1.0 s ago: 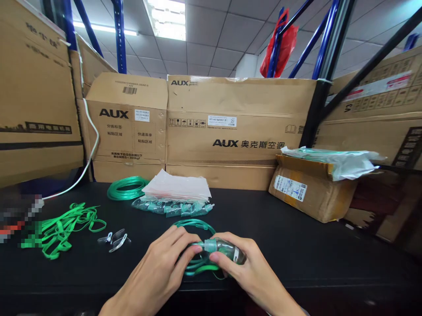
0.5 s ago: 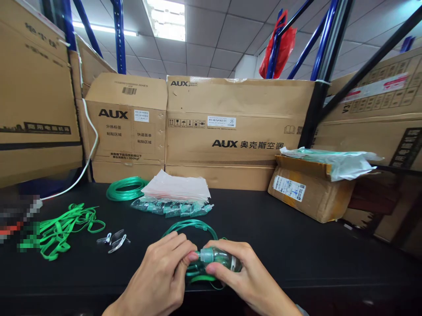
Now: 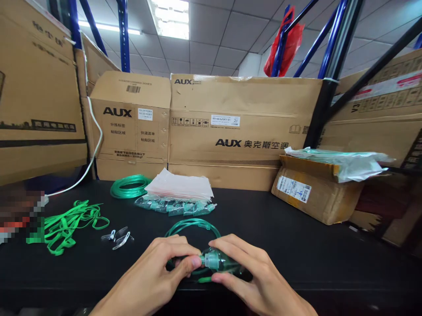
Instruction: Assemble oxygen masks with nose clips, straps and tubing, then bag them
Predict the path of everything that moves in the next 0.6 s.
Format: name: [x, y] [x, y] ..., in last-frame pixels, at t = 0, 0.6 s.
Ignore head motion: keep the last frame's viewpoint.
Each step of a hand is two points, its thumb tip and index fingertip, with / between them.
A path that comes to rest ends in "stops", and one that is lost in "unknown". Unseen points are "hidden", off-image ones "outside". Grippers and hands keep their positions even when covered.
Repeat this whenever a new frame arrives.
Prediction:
clear oxygen mask with green strap: [224, 262] [227, 253]
left hand: [200, 256]/[200, 272] [195, 245]/[206, 249]
right hand: [215, 278]/[207, 249] [211, 255]/[212, 261]

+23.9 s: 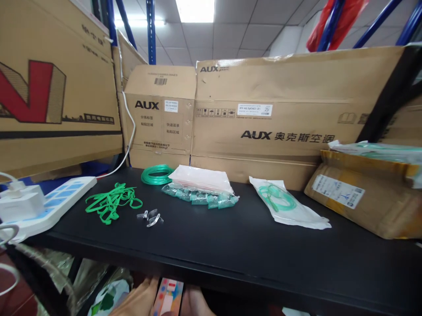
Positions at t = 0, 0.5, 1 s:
left hand: [169, 312]/[169, 281] [165, 295]/[169, 288] unknown

